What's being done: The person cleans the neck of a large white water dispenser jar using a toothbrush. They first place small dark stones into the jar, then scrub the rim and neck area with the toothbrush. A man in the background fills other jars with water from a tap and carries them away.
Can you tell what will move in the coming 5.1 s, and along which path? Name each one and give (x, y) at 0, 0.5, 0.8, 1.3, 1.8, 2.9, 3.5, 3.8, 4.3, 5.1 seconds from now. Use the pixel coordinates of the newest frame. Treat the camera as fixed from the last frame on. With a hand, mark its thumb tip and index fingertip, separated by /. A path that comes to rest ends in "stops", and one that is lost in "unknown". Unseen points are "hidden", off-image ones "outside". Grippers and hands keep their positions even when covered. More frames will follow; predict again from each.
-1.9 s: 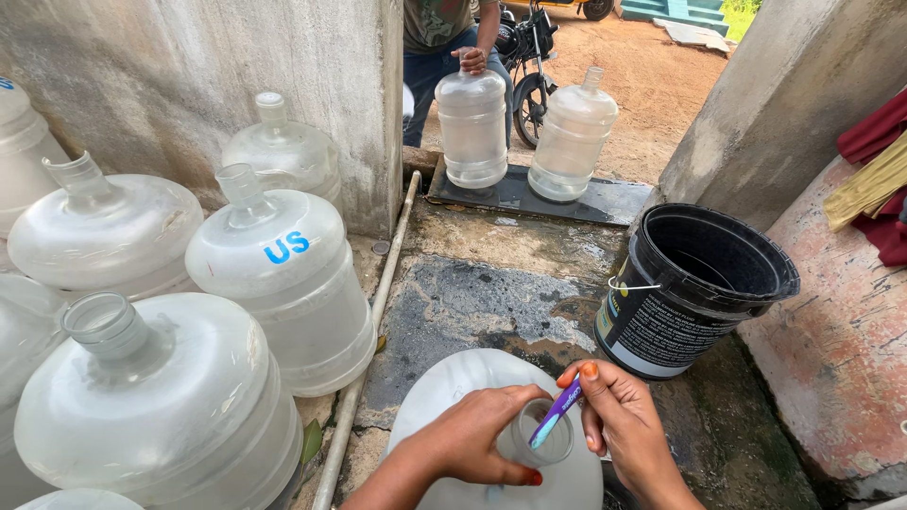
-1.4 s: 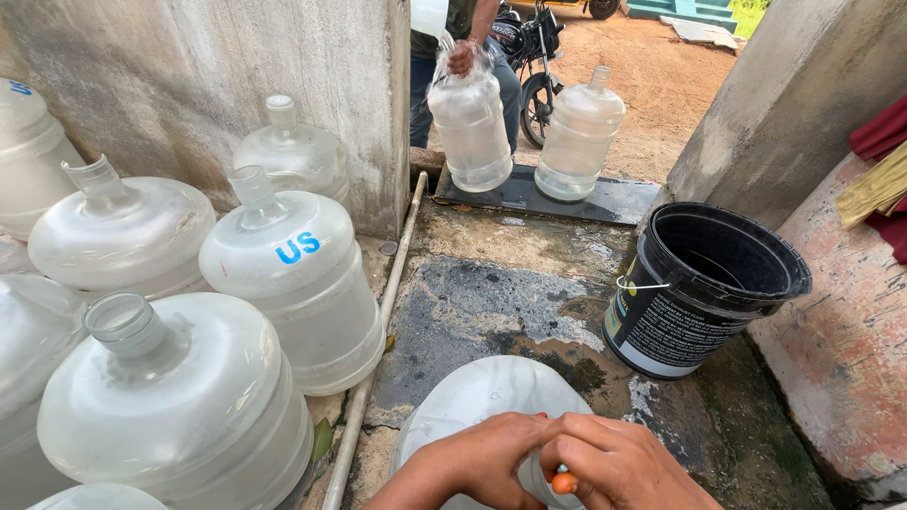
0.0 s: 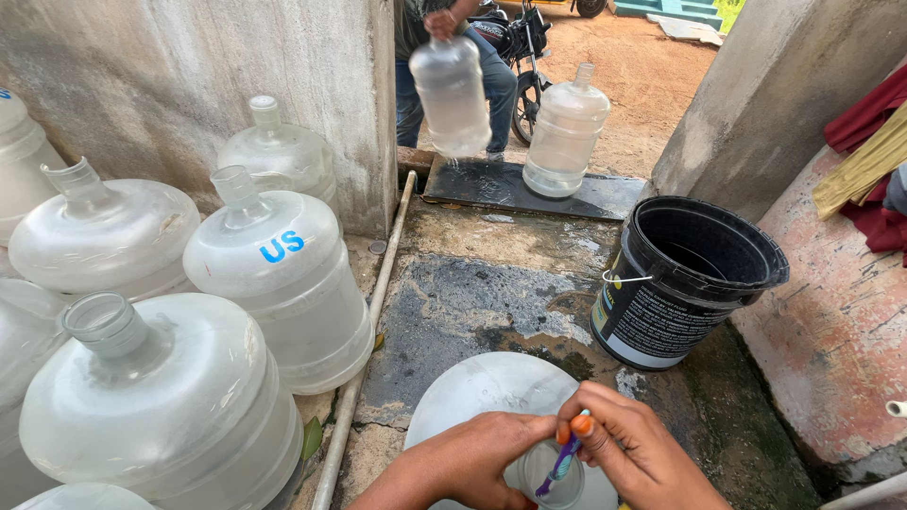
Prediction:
purple toothbrush: (564, 458) (557, 403) (560, 400) (559, 443) (552, 441) (555, 423) (563, 404) (566, 394) (554, 378) (554, 423)
large white water jar: (507, 450) (503, 435) (494, 433) (511, 441) (512, 448) (495, 436) (510, 436) (506, 429) (499, 421) (509, 429)
left hand: outside/(570, 436) (558, 446)/(531, 379) (545, 451)/(541, 379) (533, 499)/(560, 438) (540, 504)/(564, 439) (525, 492)/(542, 414) (565, 487)/(545, 391) (544, 450)/(527, 374) (519, 436)/(509, 358) (556, 462)/(540, 387)
right hand: (577, 416)/(569, 441) (597, 370)/(568, 380) (597, 369)/(568, 383) (563, 402)/(565, 436) (552, 448)/(563, 439) (581, 374)/(558, 407) (539, 410)/(553, 418) (593, 361)/(569, 377) (576, 370)/(562, 367) (544, 415)/(556, 420)

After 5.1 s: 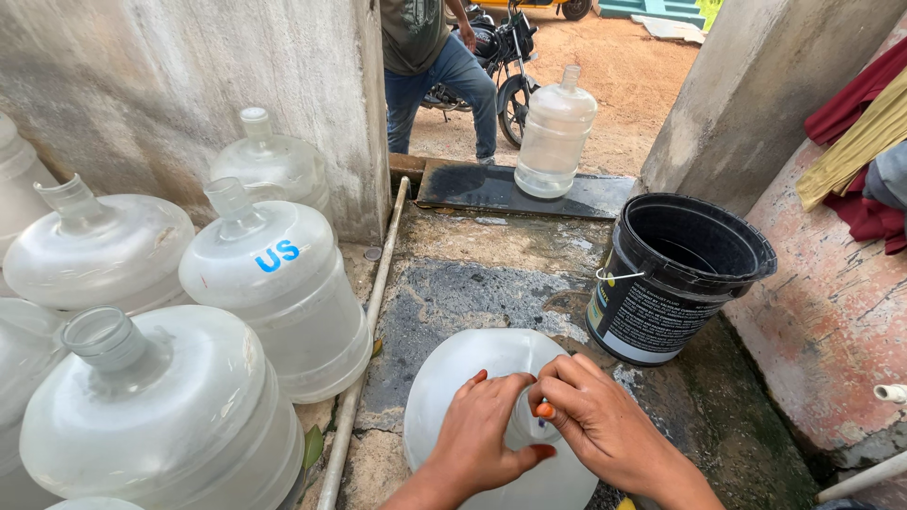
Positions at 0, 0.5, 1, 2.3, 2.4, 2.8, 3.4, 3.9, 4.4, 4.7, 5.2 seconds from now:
purple toothbrush: (543, 417) (546, 387) (525, 416) (522, 365) (524, 365) (529, 408) (538, 416) (535, 382) (541, 433) (542, 419) (544, 400)
large white water jar: (500, 425) (487, 417) (471, 437) (461, 412) (459, 414) (469, 431) (488, 430) (471, 425) (496, 436) (504, 435) (500, 426)
left hand: (547, 456)/(530, 383) (530, 427)/(515, 362) (499, 477)/(525, 403) (525, 414)/(487, 350) (520, 406)/(486, 346) (503, 474)/(522, 400) (550, 460)/(539, 398) (516, 451)/(512, 383) (510, 489)/(543, 419) (517, 481)/(543, 437) (545, 457)/(530, 380)
right hand: (533, 409)/(545, 414) (574, 367)/(555, 367) (548, 380)/(531, 398) (557, 335)/(532, 349) (558, 336)/(531, 350) (544, 365)/(530, 391) (532, 391)/(537, 396) (567, 349)/(542, 360) (547, 400)/(543, 425) (527, 470)/(538, 456) (551, 355)/(547, 384)

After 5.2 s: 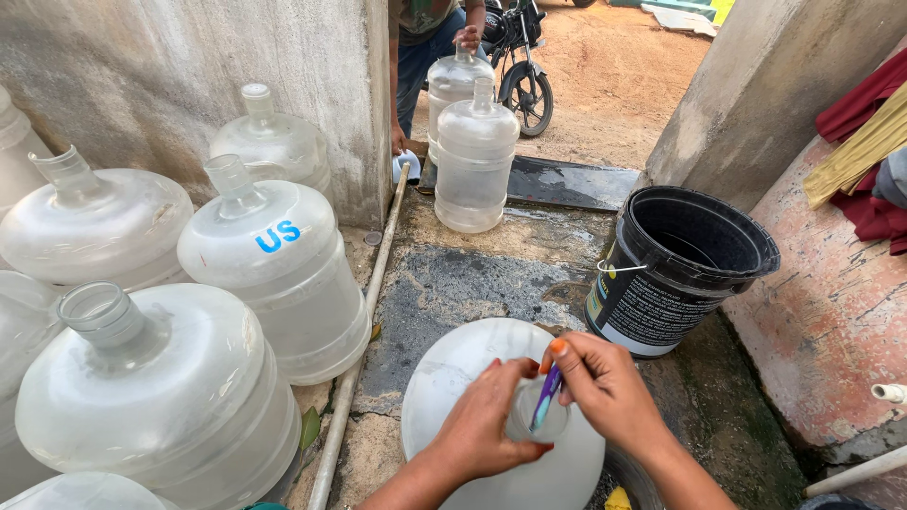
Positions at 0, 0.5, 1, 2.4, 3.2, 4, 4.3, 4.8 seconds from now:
purple toothbrush: (547, 392) (554, 351) (537, 421) (535, 372) (546, 415) (543, 414) (543, 414) (543, 399)
large white water jar: (502, 417) (490, 395) (494, 422) (468, 408) (493, 419) stops
left hand: (546, 449)/(533, 372) (522, 397)/(509, 324) (496, 467)/(535, 415) (511, 417)/(508, 352) (526, 467)/(545, 407) (525, 466)/(544, 402) (525, 465)/(543, 404) (534, 455)/(539, 387)
right hand: (557, 348)/(551, 377) (590, 326)/(560, 338) (529, 392)/(529, 411) (578, 340)/(545, 357) (553, 364)/(546, 404) (553, 362)/(541, 401) (553, 362)/(544, 401) (564, 362)/(545, 386)

